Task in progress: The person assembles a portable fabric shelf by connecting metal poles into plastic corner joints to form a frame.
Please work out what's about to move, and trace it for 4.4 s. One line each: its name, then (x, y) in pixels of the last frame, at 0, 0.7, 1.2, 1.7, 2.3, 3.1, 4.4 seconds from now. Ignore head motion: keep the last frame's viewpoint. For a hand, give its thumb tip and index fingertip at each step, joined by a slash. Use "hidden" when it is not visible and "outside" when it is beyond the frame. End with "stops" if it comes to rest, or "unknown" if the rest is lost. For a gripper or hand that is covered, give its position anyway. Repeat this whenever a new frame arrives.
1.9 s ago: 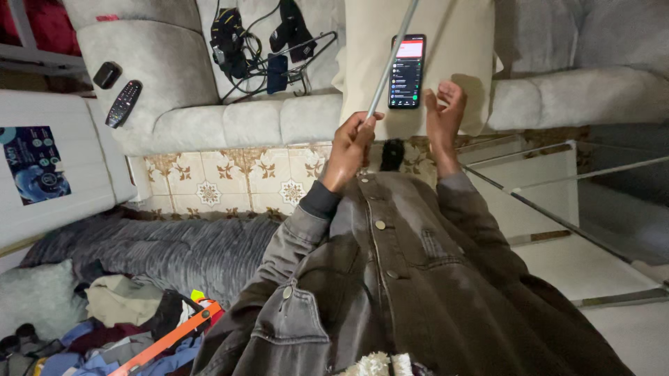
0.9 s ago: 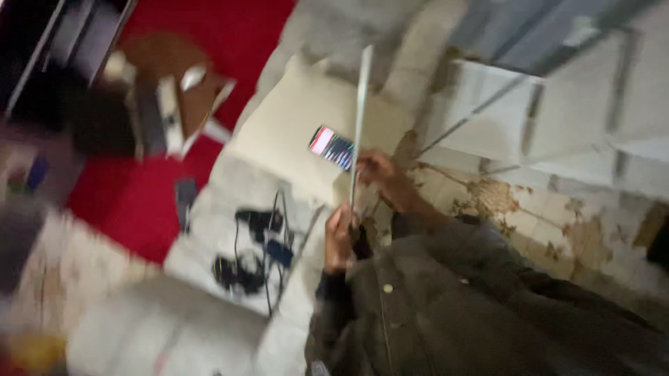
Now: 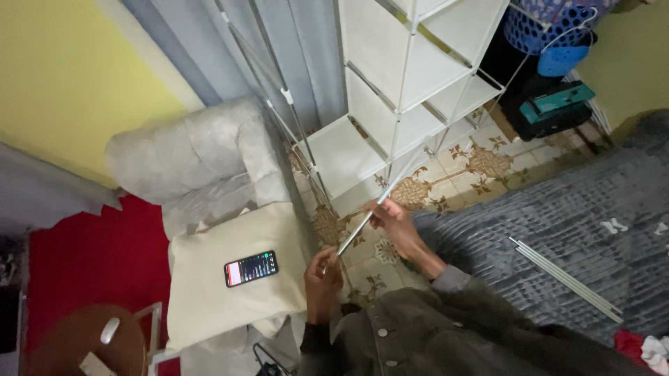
silver metal pole: (383, 196) (462, 219) (462, 220) (476, 172) (535, 123) (563, 49) outside
left hand: (334, 257)/(337, 251) (375, 246)/(377, 256) (393, 222)/(399, 219) (410, 201)/(415, 194) (484, 144)/(489, 134) (548, 71)/(554, 57) outside
right hand: (374, 207)/(367, 211) (445, 228)/(431, 229) (455, 217)/(442, 217) (470, 172)/(459, 177) (503, 132)/(497, 138) (555, 58)/(540, 73) outside

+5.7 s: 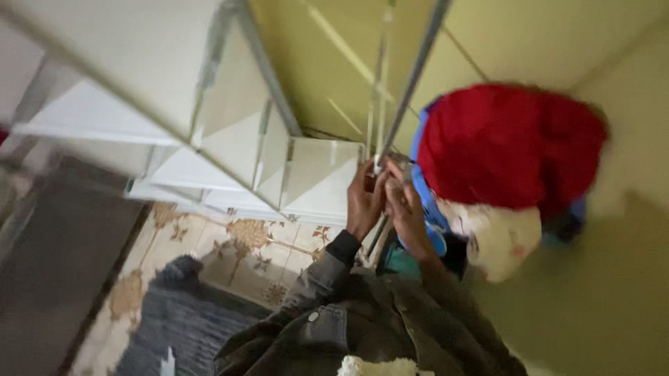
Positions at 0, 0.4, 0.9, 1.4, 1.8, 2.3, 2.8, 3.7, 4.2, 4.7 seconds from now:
silver metal pole: (383, 225) (336, 239) (283, 321) (262, 345) (299, 309) (364, 212) (362, 190) (277, 5) outside outside
left hand: (385, 175)/(379, 160) (307, 205)/(296, 197) (229, 308)/(226, 300) (202, 339)/(205, 334) (270, 324)/(273, 314) (330, 241)/(333, 235) (350, 216)/(355, 214) outside outside outside
right hand: (391, 186)/(389, 164) (331, 210)/(311, 200) (261, 312)/(241, 306) (240, 342)/(220, 339) (284, 301)/(276, 311) (363, 198)/(350, 206) (357, 165)/(346, 173) outside/(255, 7) outside outside

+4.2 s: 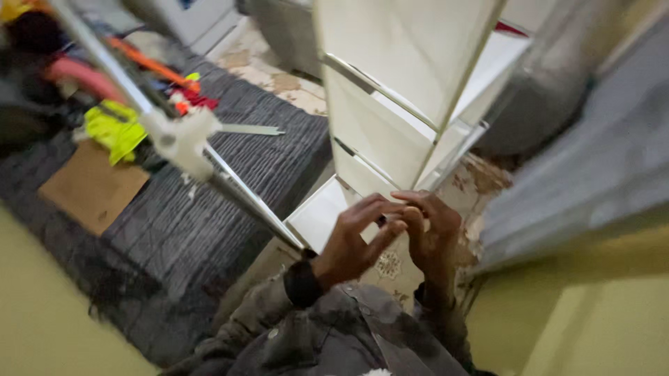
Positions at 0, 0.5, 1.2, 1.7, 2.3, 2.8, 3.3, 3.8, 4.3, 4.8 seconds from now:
silver metal pole: (383, 220) (463, 184) (507, 111) (507, 36) outside outside outside outside outside outside
left hand: (404, 226)/(407, 208) (484, 189)/(478, 180) (518, 115)/(511, 107) outside outside outside outside outside outside outside
right hand: (412, 211)/(399, 193) (480, 183)/(470, 174) (488, 138)/(488, 127) (517, 6)/(499, 26) outside outside outside outside outside outside

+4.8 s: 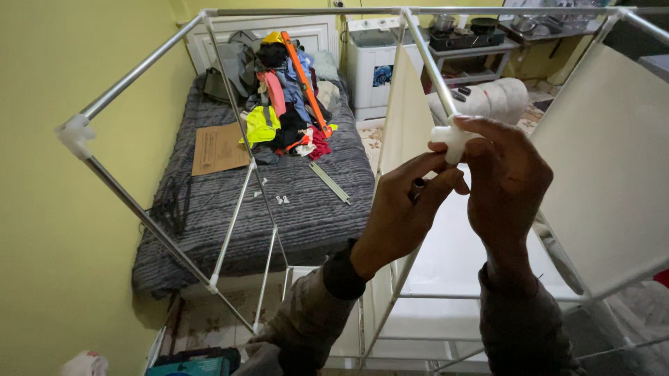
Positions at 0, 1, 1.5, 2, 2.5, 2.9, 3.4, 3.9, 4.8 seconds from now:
silver metal pole: (417, 188) (417, 185) (411, 193) (414, 195) (413, 194) (413, 194) (417, 189) (320, 247) (295, 109)
left hand: (457, 173)/(462, 173) (453, 178)/(456, 171) (452, 182)/(459, 188) (459, 183)/(459, 193) (452, 185)/(456, 183) (451, 187)/(456, 184) (457, 188)/(460, 165) (284, 164)/(341, 172) (161, 76)/(154, 58)
right hand: (472, 138)/(466, 123) (470, 146)/(468, 128) (468, 144)/(468, 125) (475, 150)/(472, 131) (478, 161)/(465, 144) (472, 163)/(463, 147) (479, 161)/(488, 136) (348, 211)/(357, 186) (264, 107)/(249, 86)

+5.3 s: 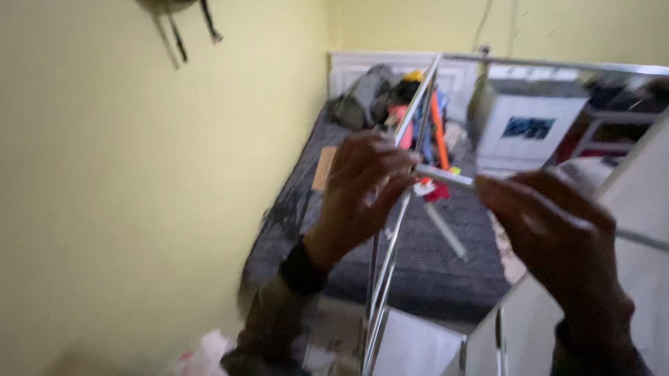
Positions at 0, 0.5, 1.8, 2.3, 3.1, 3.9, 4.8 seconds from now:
silver metal pole: (533, 201) (515, 204) (546, 227) (547, 225) (559, 230) (590, 223) (590, 223)
left hand: (413, 178)/(412, 159) (407, 183)/(408, 169) (421, 196)/(422, 180) (415, 199)/(416, 181) (427, 200)/(420, 152) (440, 296)/(435, 270) outside
right hand: (492, 207)/(484, 190) (471, 213)/(469, 178) (480, 229)/(480, 198) (463, 219)/(465, 199) (431, 213)/(443, 168) (467, 260)/(485, 220) outside

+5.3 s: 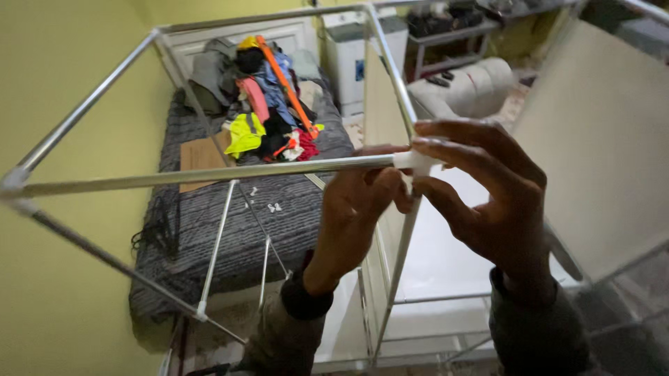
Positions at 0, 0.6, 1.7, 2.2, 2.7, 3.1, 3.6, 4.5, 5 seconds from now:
silver metal pole: (214, 174) (222, 192) (231, 187) (228, 190) (232, 196) (253, 211) (259, 206) (238, 186) (232, 187)
left hand: (393, 177)/(400, 154) (370, 175)/(394, 159) (406, 181)/(403, 166) (410, 183)/(407, 165) (412, 185)/(408, 162) (377, 197)/(370, 180) (380, 199)/(371, 177) (372, 176)/(380, 165) (379, 170)/(385, 162)
right hand: (410, 179)/(423, 140) (437, 163)/(440, 144) (474, 168)/(481, 147) (472, 168)/(476, 150) (469, 168)/(481, 155) (468, 186)/(461, 171) (444, 188)/(456, 185) (482, 166)/(476, 175) (477, 161)/(468, 170)

